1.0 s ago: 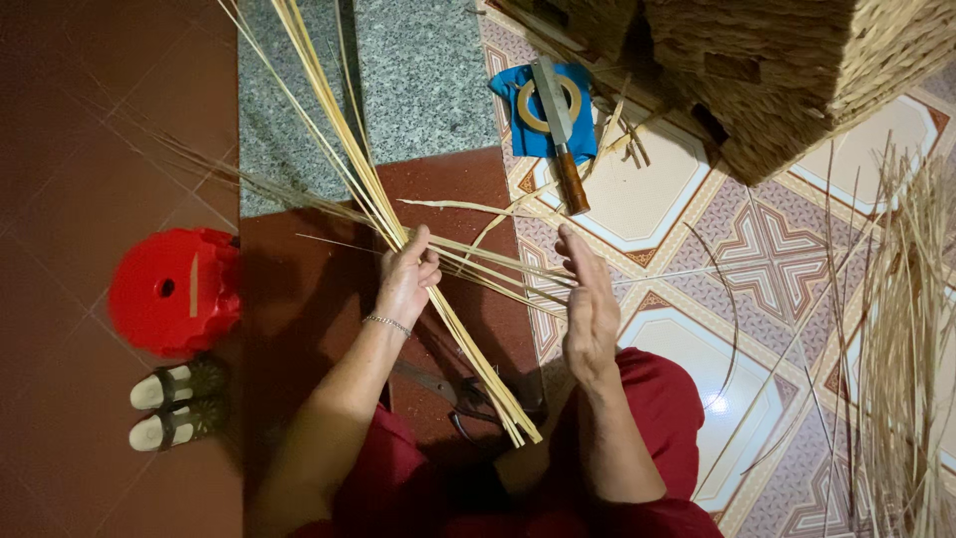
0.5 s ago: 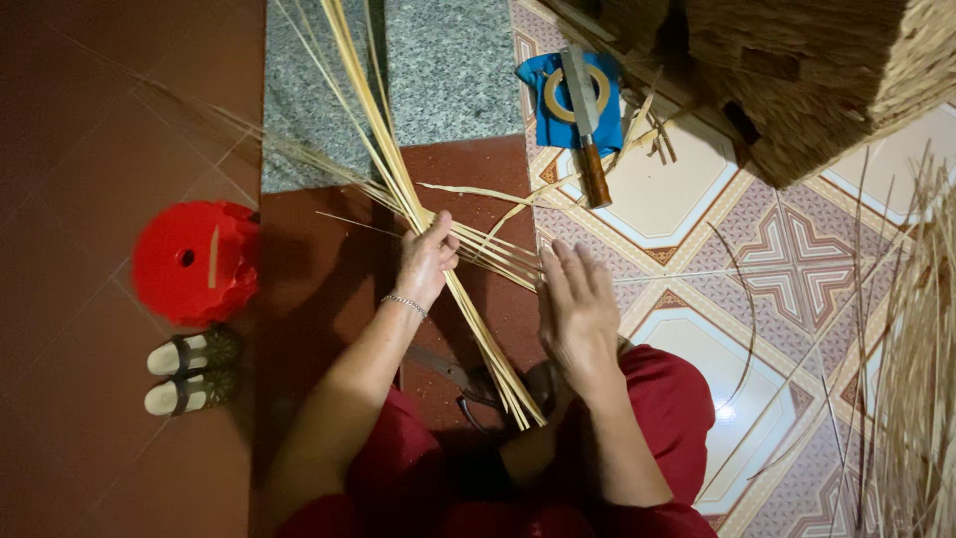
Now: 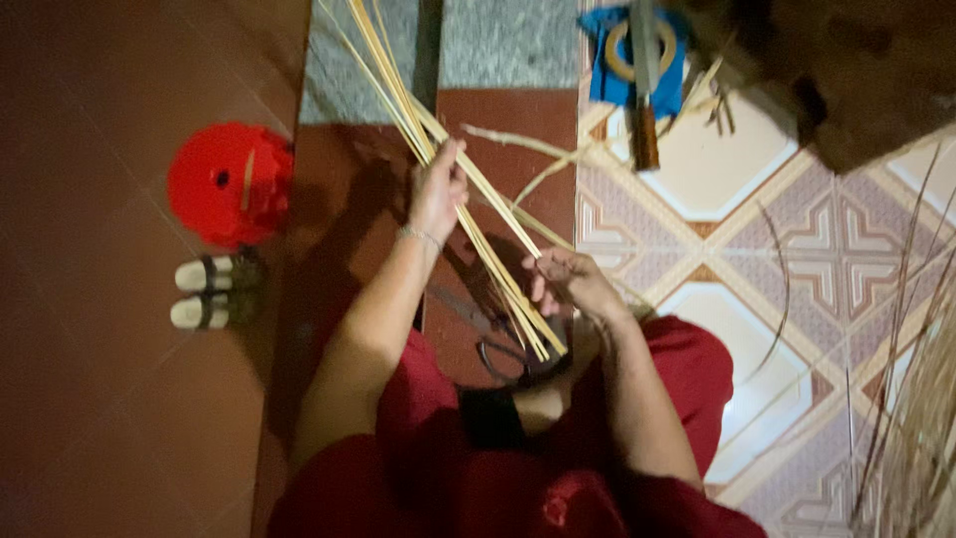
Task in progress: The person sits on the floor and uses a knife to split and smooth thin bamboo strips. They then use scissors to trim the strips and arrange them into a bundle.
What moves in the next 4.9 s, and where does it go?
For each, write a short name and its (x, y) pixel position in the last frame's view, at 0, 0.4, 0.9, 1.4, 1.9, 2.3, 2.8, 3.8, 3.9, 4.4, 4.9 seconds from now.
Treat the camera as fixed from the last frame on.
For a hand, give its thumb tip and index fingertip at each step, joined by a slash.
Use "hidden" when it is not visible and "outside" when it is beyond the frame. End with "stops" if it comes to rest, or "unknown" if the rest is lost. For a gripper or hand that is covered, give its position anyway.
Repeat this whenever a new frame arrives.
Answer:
bundle of thin bamboo strips: (429, 142) (423, 175) (417, 187) (412, 192) (410, 194) (411, 195) (413, 183) (348, 113) (358, 95) (482, 91) (509, 64)
left hand: (452, 143)/(467, 150) (442, 165)/(450, 172) (423, 176)/(436, 184) (425, 182)/(432, 186) (425, 184)/(433, 189) (431, 184)/(430, 189) (442, 180)/(442, 183) (278, 34)/(314, 59) (289, 5)/(321, 42) outside/(473, 20) (530, 56)/(557, 55)
right hand: (545, 264)/(530, 270) (519, 311)/(512, 309) (506, 307)/(505, 304) (497, 302)/(486, 283) (492, 304)/(475, 302) (494, 310)/(477, 306) (500, 301)/(493, 310) (548, 267)/(533, 240) (538, 259)/(521, 230) (496, 220)/(493, 214) (498, 224)/(493, 220)

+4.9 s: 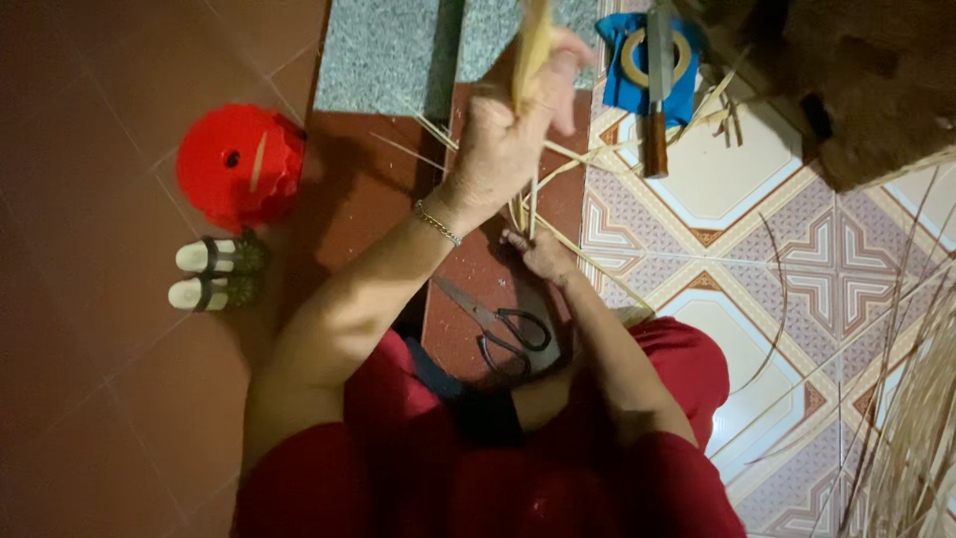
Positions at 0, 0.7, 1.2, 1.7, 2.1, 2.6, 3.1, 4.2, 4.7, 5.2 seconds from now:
bundle of thin bamboo strips: (530, 75) (517, 26) (550, 151) (619, 215) (554, 252) (489, 253) (483, 266) (464, 280) (483, 263) (480, 238)
left hand: (559, 64)/(584, 65) (491, 67)/(495, 48) (417, 227)/(427, 219) (466, 231)/(477, 219) (458, 265)/(455, 269) (456, 266)/(449, 281) (456, 281)/(449, 297) (469, 289)/(457, 297) (484, 267)/(477, 276) (489, 239)/(483, 247)
right hand: (505, 231)/(499, 227) (465, 229)/(469, 175) (836, 44)/outside outside (711, 253)/(721, 242) (616, 265)/(566, 249) (545, 260)/(533, 249) (516, 268)/(504, 268) (505, 280)/(509, 268) (502, 349)/(501, 334)

